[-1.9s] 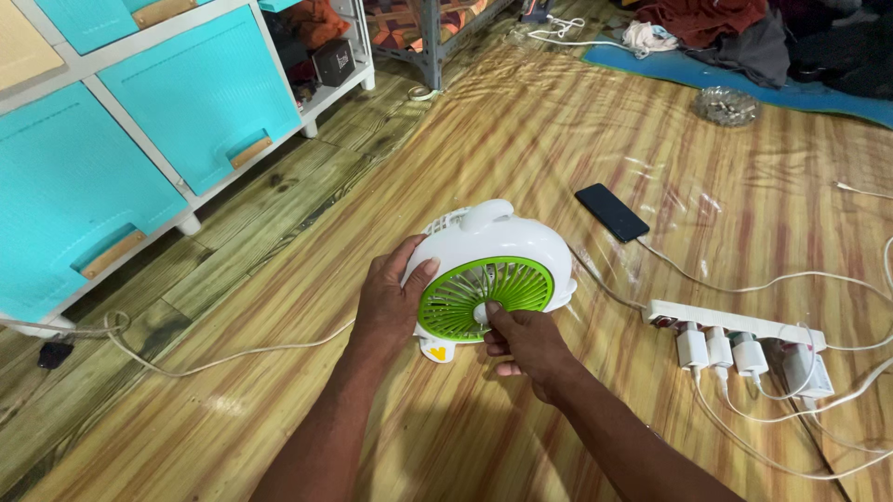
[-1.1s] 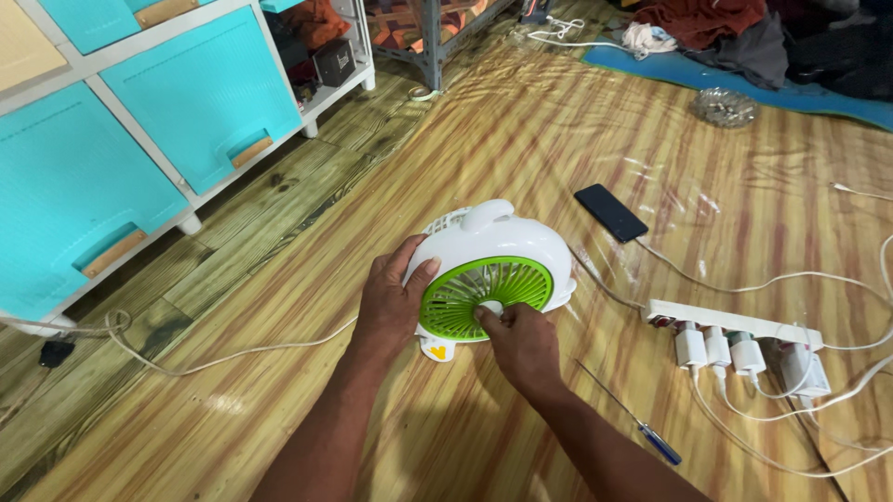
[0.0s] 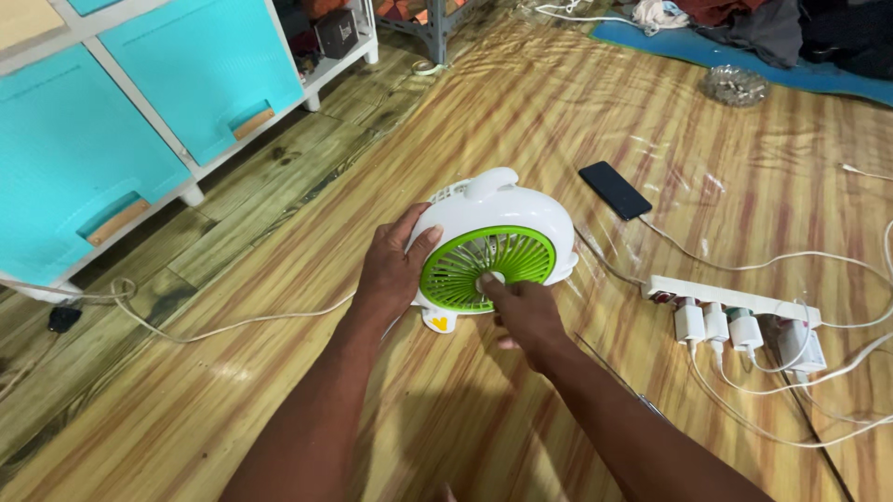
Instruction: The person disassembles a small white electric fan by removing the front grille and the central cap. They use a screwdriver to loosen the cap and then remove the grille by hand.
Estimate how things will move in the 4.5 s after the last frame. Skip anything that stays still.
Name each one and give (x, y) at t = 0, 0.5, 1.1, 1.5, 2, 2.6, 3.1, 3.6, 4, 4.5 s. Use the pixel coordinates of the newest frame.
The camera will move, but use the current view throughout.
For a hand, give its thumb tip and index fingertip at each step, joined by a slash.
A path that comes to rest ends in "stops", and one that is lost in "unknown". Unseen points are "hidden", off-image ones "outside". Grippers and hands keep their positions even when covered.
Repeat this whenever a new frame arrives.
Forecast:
small white fan with green grille: (491, 248) (491, 245) (493, 247) (491, 245) (489, 243) (485, 249) (487, 234) (481, 261) (476, 281) (477, 276)
round white fan cap: (493, 280) (486, 281) (492, 283) (472, 364) (464, 395) (527, 343) stops
left hand: (435, 232)/(425, 208) (438, 237)/(420, 201) (439, 242)/(422, 205) (438, 242)/(419, 205) (433, 240)/(417, 203) (434, 263)/(417, 217) (442, 274)/(433, 222) (437, 317)/(435, 286) (421, 338)/(409, 305) (437, 334)/(416, 296)
right hand: (485, 277)/(492, 303) (499, 271)/(490, 296) (484, 279)/(502, 286) (487, 278)/(484, 292) (463, 407)/(460, 397) (547, 308)/(554, 297) (579, 218)/(563, 223) (563, 256)/(568, 258) (551, 291)/(547, 280) (541, 321)/(538, 289)

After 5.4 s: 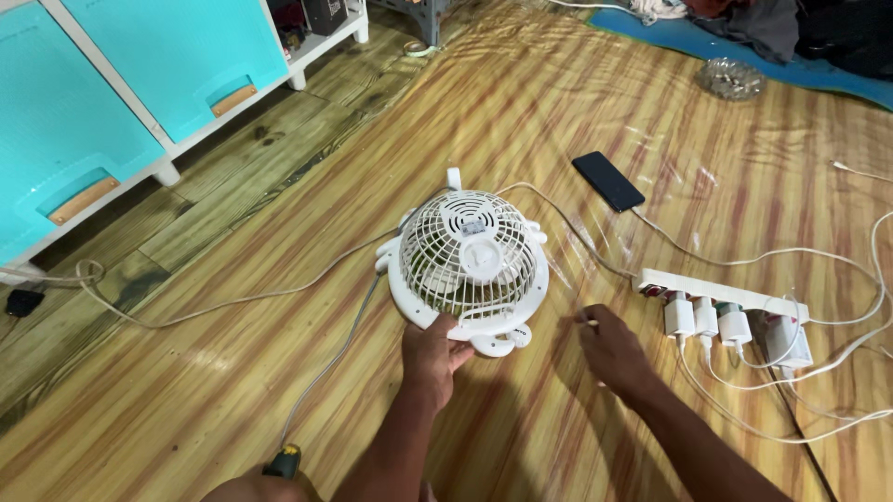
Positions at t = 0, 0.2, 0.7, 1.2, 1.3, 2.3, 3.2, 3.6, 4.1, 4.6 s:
small white fan with green grille: (467, 266) (460, 267) (461, 264) (456, 262) (455, 263) (453, 254) (455, 257) (454, 259) (450, 256) (458, 256)
round white fan cap: (520, 336) (526, 334) (556, 340) (556, 340) (556, 340) hidden hidden hidden hidden hidden
blue-handled screwdriver: (585, 321) (572, 320) (535, 316) (485, 312) (486, 311) (454, 309) (459, 301) (457, 319) hidden hidden
left hand: (453, 318)/(448, 309) (430, 312)/(433, 307) (427, 307)/(428, 299) (414, 307)/(445, 313) (426, 313)/(460, 321) (429, 310)/(459, 314) (426, 308)/(451, 314) (426, 315)/(448, 321) (453, 342)/(448, 316) (473, 355)/(463, 338)
right hand: (578, 331)/(582, 325) (528, 341)/(546, 324) (551, 315)/(540, 304) (518, 294)/(523, 298) (526, 298)/(529, 300) (451, 289)/(459, 265) (470, 302)/(468, 273) (469, 322)/(455, 295) (474, 319)/(481, 318) (493, 343)/(480, 341)

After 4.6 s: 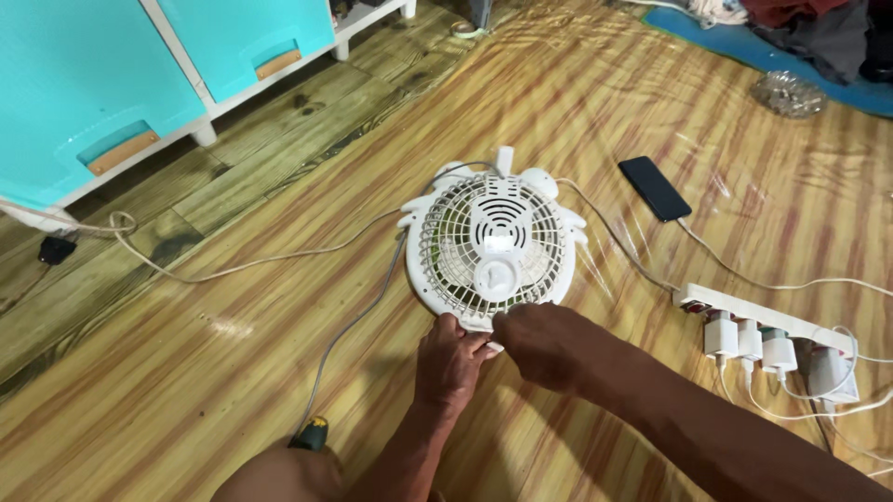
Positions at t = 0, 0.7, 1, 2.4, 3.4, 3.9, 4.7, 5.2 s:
left hand: (496, 353)/(488, 335) (476, 330)/(461, 319) (482, 315)/(470, 311) (479, 309)/(486, 328) (481, 309)/(488, 329) (479, 310)/(486, 327) (478, 309)/(483, 331) (478, 305)/(489, 325)
right hand: (525, 344)/(511, 340) (513, 320)/(515, 305) (521, 323)/(526, 324) (530, 339)/(535, 330) (525, 325)/(530, 321) (533, 325)/(527, 317) (542, 326)/(549, 328) (504, 298)/(499, 275)

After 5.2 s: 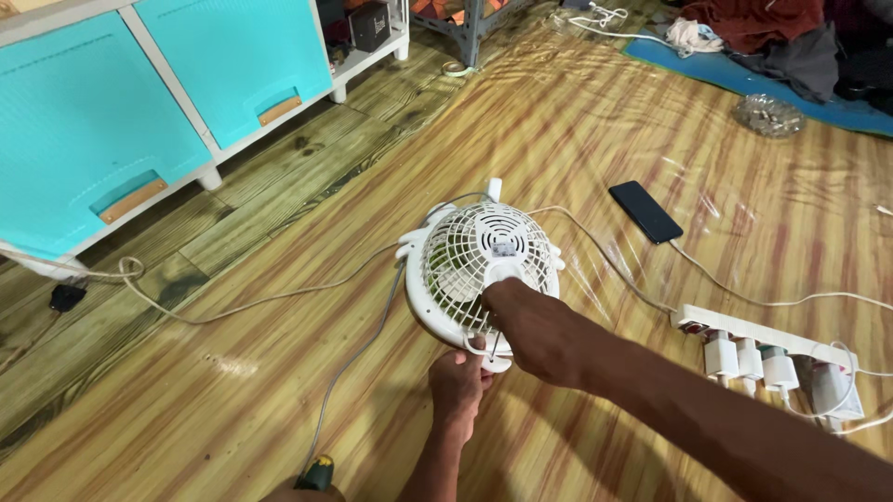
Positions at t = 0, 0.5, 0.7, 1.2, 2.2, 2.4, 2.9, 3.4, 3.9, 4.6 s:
blue-handled screwdriver: (497, 339) (512, 346) (508, 344) (510, 341) (513, 337) (515, 336) (516, 334) (512, 341) (519, 322) (518, 317)
left hand: (478, 335)/(490, 355) (479, 339)/(491, 353) (479, 336)/(493, 353) (480, 338)/(491, 352) (480, 337)/(490, 352) (480, 338)/(490, 353) (480, 337)/(492, 353) (480, 337)/(492, 353) (491, 363)/(483, 355) (502, 369)/(501, 343)
right hand: (501, 330)/(495, 307) (520, 350)/(512, 322) (514, 346)/(507, 320) (518, 338)/(510, 313) (524, 345)/(516, 319) (523, 337)/(516, 318) (525, 339)/(514, 313) (519, 339)/(511, 316) (521, 329)/(510, 300) (524, 323)/(515, 295)

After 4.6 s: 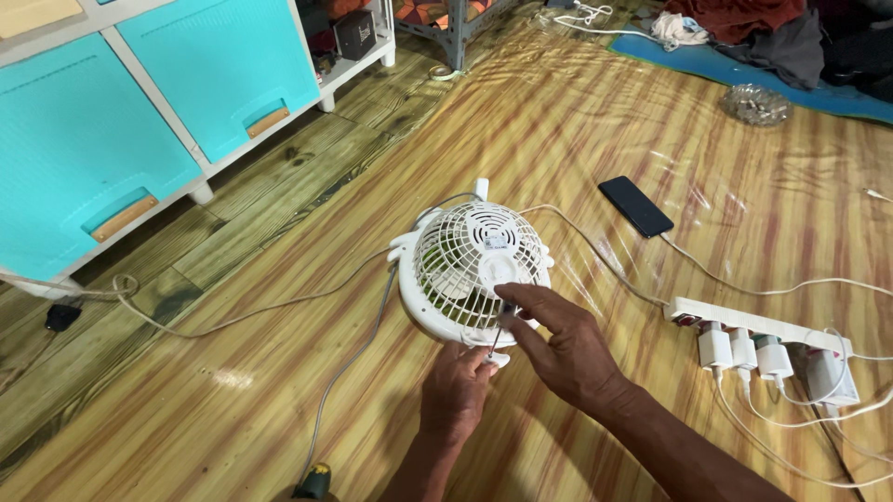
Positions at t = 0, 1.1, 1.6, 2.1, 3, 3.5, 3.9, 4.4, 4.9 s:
blue-handled screwdriver: (504, 317) (511, 324) (512, 318) (514, 316) (520, 322) (522, 321) (524, 316) (522, 320) (518, 313)
left hand: (494, 369)/(492, 343) (498, 371)/(492, 348) (500, 370)/(492, 346) (500, 370)/(493, 348) (499, 370)/(478, 357) (498, 365)/(487, 353) stops
right hand: (510, 322)/(500, 295) (518, 325)/(506, 296) (519, 322)/(512, 294) (517, 324)/(515, 289) (524, 325)/(520, 302) (525, 320)/(523, 296) (518, 322)/(523, 301) (520, 324)/(513, 295) (522, 323)/(516, 287)

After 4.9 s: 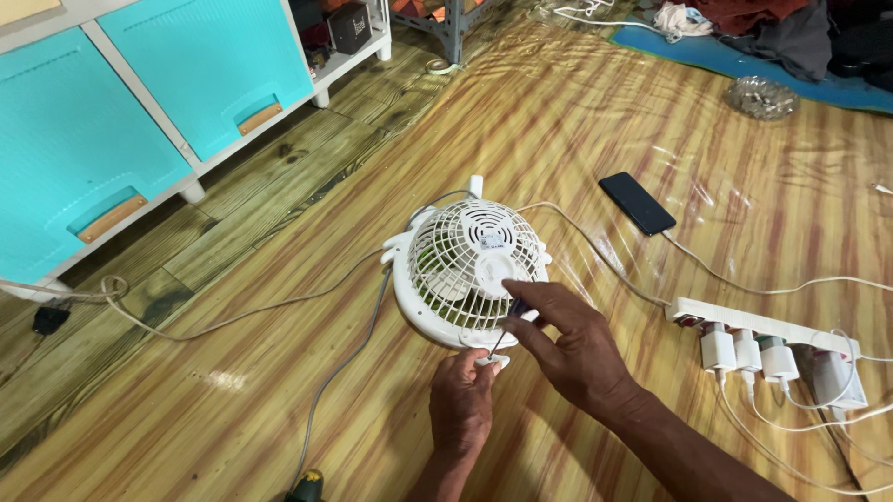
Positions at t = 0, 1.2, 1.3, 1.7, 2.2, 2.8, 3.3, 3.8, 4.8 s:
blue-handled screwdriver: (513, 314) (513, 307) (508, 314) (510, 312) (513, 309) (521, 306) (528, 300) (510, 351) (495, 303)
left hand: (499, 364)/(488, 355) (496, 366)/(492, 351) (496, 363)/(490, 349) (496, 365)/(491, 350) (496, 363)/(488, 346) (496, 369)/(488, 364) (450, 342)/(441, 341) (484, 357)/(475, 347) (450, 329)/(458, 335)
right hand: (517, 323)/(511, 288) (515, 322)/(505, 283) (512, 326)/(505, 288) (513, 317)/(503, 286) (518, 315)/(509, 281) (523, 312)/(517, 279) (524, 308)/(522, 274) (507, 358)/(501, 339) (474, 287)/(485, 304)

